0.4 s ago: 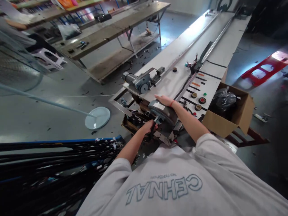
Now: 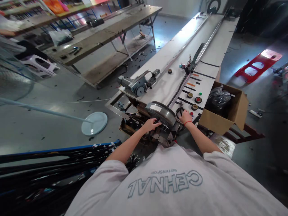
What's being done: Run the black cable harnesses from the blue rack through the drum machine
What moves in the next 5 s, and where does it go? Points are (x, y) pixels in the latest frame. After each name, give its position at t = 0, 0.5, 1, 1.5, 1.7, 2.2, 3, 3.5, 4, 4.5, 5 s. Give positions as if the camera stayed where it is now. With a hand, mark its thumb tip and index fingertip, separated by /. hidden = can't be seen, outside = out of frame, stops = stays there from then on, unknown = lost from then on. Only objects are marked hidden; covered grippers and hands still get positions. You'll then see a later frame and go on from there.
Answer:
black-handled scissors: (180, 111) (155, 135) (182, 117) (183, 113) stops
black cable harness: (157, 122) (153, 129) (153, 126) (157, 125) (159, 124) (157, 127) (152, 142) (151, 128) (153, 124) (153, 124) (156, 126)
left hand: (160, 124)/(156, 125) (152, 117)/(149, 114) (154, 119)/(157, 126) (157, 118)/(159, 121) (164, 124)/(163, 127) (161, 126)/(160, 127) (153, 138)/(152, 151) (147, 125)/(149, 126) (150, 125)/(153, 126) (150, 125)/(153, 128) (155, 128)/(157, 128)
right hand: (179, 116)/(182, 113) (155, 124)/(150, 138) (179, 120)/(181, 126) (169, 106)/(165, 111) (176, 107)/(175, 108) (193, 99)/(198, 97) (194, 99)/(199, 97) (156, 134)/(155, 125) (157, 124)/(157, 123) (158, 124)/(155, 122) (152, 120)/(151, 113)

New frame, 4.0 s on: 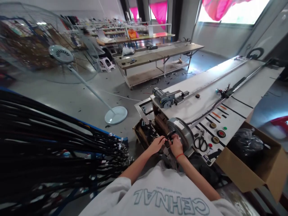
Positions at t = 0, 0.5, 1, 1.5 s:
black cable harness: (167, 139) (168, 138) (169, 142) (166, 146)
left hand: (166, 138)/(167, 141) (165, 138)/(166, 142) (168, 144)/(169, 144) (160, 157)/(159, 159)
right hand: (171, 141)/(171, 139) (172, 140)/(170, 138) (168, 134)/(169, 127) (211, 144)/(218, 149)

